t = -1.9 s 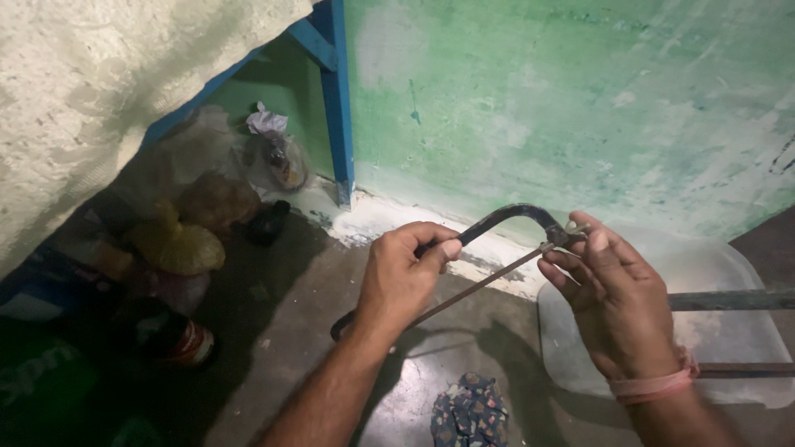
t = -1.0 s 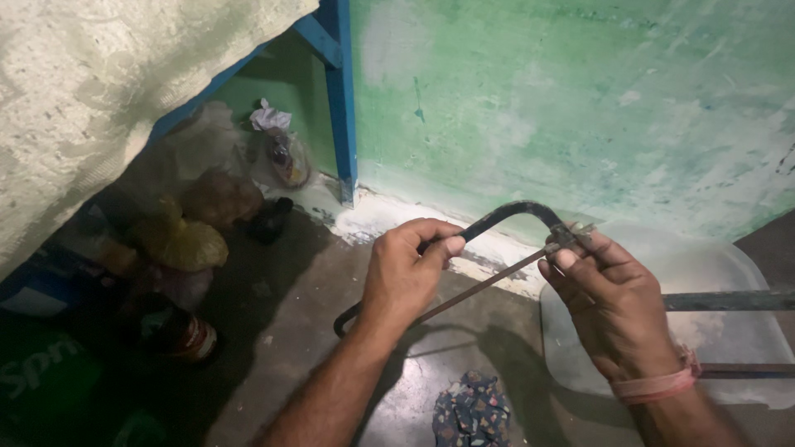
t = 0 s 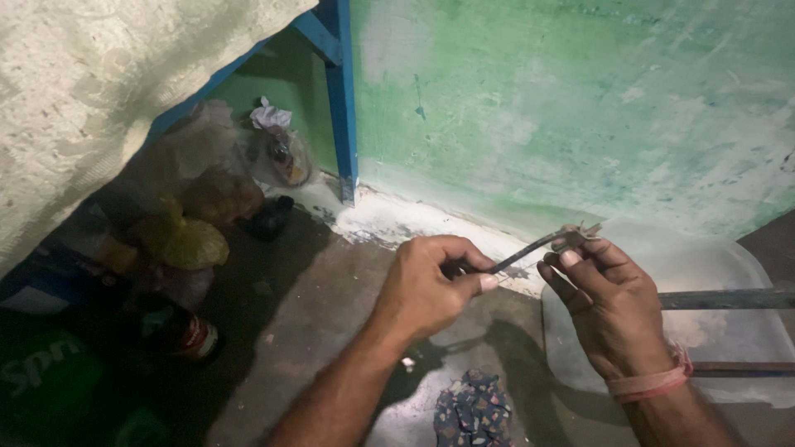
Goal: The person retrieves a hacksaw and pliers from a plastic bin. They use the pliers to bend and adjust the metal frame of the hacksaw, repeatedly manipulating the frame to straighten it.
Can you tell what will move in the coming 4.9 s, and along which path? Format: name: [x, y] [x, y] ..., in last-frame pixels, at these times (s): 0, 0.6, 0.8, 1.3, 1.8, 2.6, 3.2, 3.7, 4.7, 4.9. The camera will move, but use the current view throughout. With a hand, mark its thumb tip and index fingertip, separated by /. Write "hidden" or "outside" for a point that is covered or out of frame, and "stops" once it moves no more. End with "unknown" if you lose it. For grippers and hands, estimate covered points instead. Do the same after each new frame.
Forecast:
hacksaw with black frame and orange handle: [497, 268] [475, 240] [466, 234] [459, 243] [443, 291] [416, 297] [412, 295] [432, 292] stops
left hand: [494, 283]/[492, 268] [466, 250]/[467, 239] [458, 237]/[464, 231] [450, 247]/[452, 239] [496, 272]/[488, 272] [490, 267]/[483, 270] [469, 259]/[464, 263] [486, 270]/[480, 269] [493, 267]/[485, 270] [491, 263]/[485, 265]
right hand: [570, 257]/[569, 239] [523, 274]/[516, 257] [505, 282]/[499, 273] [579, 244]/[559, 245] [571, 261]/[552, 264] [601, 294]/[578, 285] [672, 339]/[662, 332] [606, 365]/[587, 335] [577, 348]/[581, 350] [570, 343]/[572, 344]

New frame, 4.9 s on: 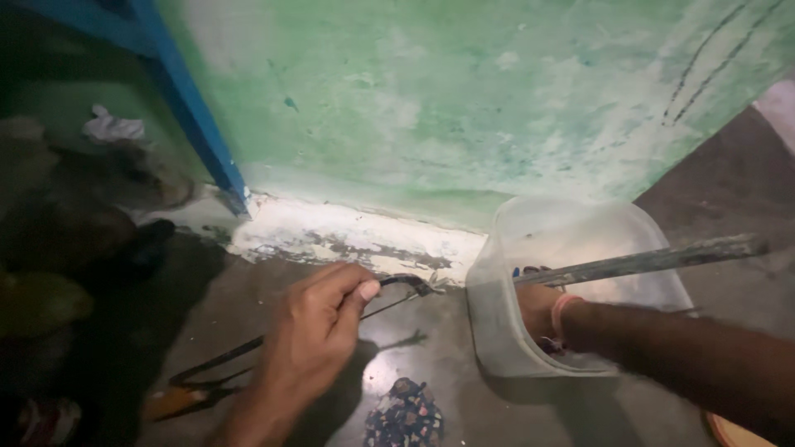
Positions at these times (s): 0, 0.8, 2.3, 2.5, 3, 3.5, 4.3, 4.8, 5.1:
hacksaw with black frame and orange handle: [298, 329] [286, 333] [289, 319] [282, 317] [283, 343] [288, 353] [282, 331] [278, 330] [273, 335]
blue-handled pliers: [518, 274] hidden [520, 381] [510, 359] [461, 382] [450, 373] [426, 355] stops
left hand: [370, 284]/[369, 286] [363, 285]/[372, 286] [332, 267]/[329, 269] [328, 270]/[324, 267] [363, 299]/[353, 297] [398, 342]/[384, 335] [377, 317]/[367, 317] [372, 317]/[365, 317] [362, 318]/[358, 316]
right hand: [505, 333]/[508, 331] [538, 328]/[539, 318] [506, 413]/[515, 360] [488, 419]/[473, 377] [433, 426]/[430, 390] [434, 401]/[424, 387] [411, 381]/[405, 376] [411, 385]/[403, 374] [422, 373]/[417, 372]

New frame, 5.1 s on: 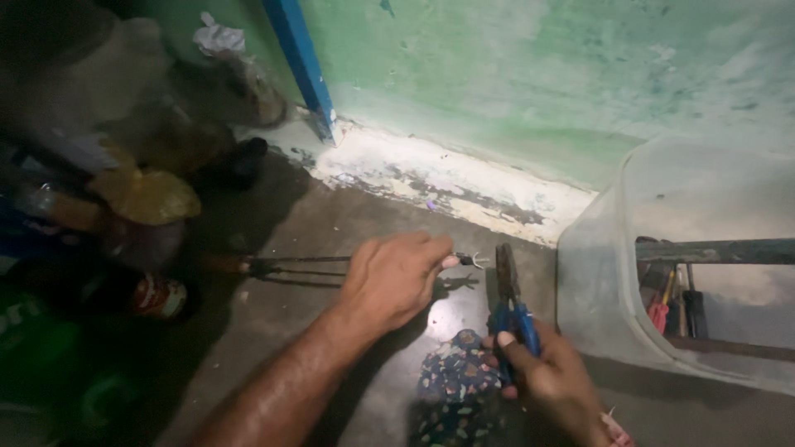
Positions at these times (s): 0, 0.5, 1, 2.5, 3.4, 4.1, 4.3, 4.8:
hacksaw with black frame and orange handle: [348, 261] [344, 258] [343, 258] [356, 274] stops
left hand: [445, 259]/[440, 257] [446, 255]/[437, 251] [446, 251]/[432, 251] [466, 272]/[455, 266] [464, 270]/[458, 263] [469, 263]/[452, 270] stops
right hand: [504, 334]/[496, 332] [498, 333]/[499, 336] [505, 344]/[498, 322] [495, 340]/[492, 331] [499, 352]/[500, 329] [499, 339]/[500, 324] [501, 342]/[499, 325] [497, 330]/[509, 328]

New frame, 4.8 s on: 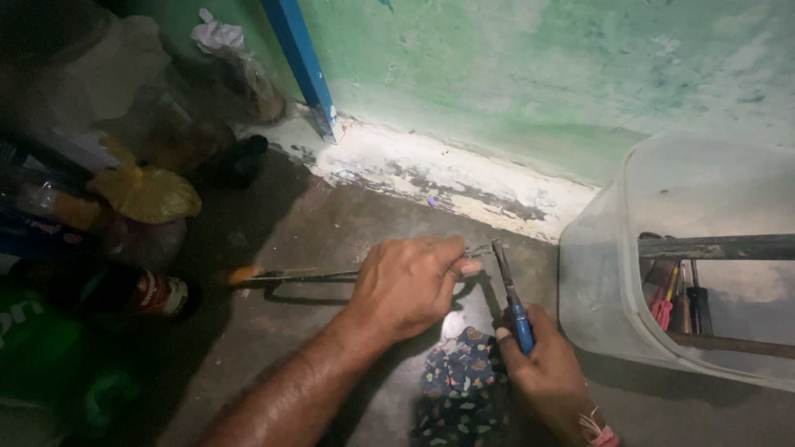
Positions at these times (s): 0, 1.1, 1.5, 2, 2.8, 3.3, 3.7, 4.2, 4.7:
hacksaw with black frame and orange handle: [354, 274] [364, 265] [365, 266] [343, 285] [348, 283] [352, 283] [339, 284] [347, 284] [349, 280]
blue-handled pliers: [514, 304] [511, 307] [516, 304] [506, 317] [511, 318] [514, 315] [511, 316] stops
left hand: [467, 258]/[450, 265] [407, 271]/[394, 259] [403, 261]/[386, 266] [396, 282]/[387, 279] [397, 280]/[386, 278] [399, 279]/[383, 280] [402, 274]/[385, 276] [396, 274]/[384, 271] [379, 271]/[364, 278]
right hand: [499, 328]/[511, 325] [497, 337]/[498, 323] [502, 333]/[499, 308] [492, 345]/[493, 346] [509, 358]/[509, 347] [507, 351]/[510, 338] [505, 350]/[501, 329] [505, 350]/[506, 338] [504, 352]/[508, 342]

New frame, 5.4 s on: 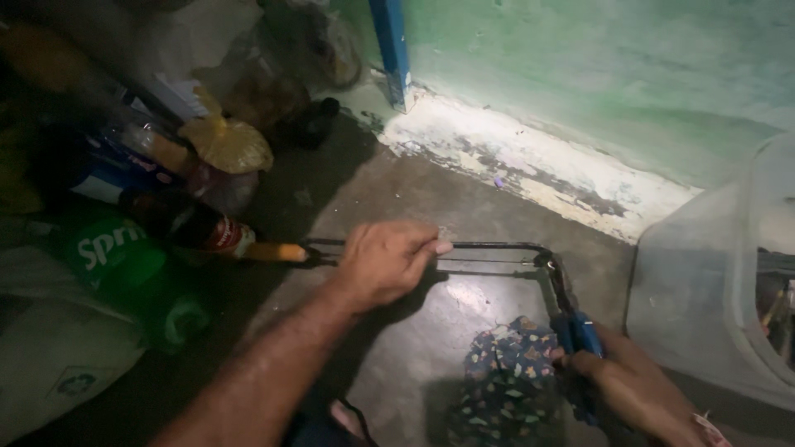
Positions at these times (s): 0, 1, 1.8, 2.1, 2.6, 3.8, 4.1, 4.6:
hacksaw with black frame and orange handle: [405, 250] [416, 254] [415, 265] [413, 258] [417, 265] [416, 275] stops
blue-handled pliers: [571, 318] [590, 321] [574, 322] [573, 321] [580, 331] [574, 335] stops
left hand: [444, 244]/[426, 252] [459, 242]/[439, 247] [460, 254]/[438, 264] [437, 252]/[424, 251] [457, 250]/[438, 259] [456, 264]/[433, 275] stops
right hand: [564, 350]/[565, 352] [591, 357]/[588, 354] [567, 351]/[571, 354] [568, 351]/[574, 354] [573, 352]/[582, 343] [576, 354]/[596, 354] [567, 354]/[590, 343] [563, 347]/[588, 357]

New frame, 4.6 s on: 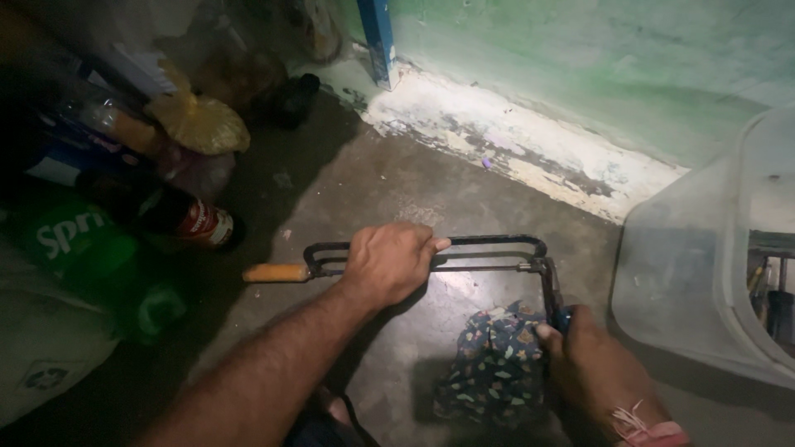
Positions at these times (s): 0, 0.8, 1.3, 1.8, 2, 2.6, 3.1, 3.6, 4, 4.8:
left hand: [444, 241]/[420, 254] [445, 241]/[426, 249] [444, 238]/[426, 253] [446, 230]/[430, 243] [448, 228]/[431, 240] [452, 224]/[433, 239] [445, 227]/[429, 240] [462, 228]/[447, 215] [483, 255]/[473, 211] [447, 220]/[447, 208]
right hand: [546, 325]/[570, 334] [556, 322]/[574, 334] [557, 319]/[575, 336] [558, 319]/[574, 333] [558, 320]/[574, 334] [557, 320]/[573, 338] [562, 342]/[576, 346] [551, 326]/[567, 334] stops

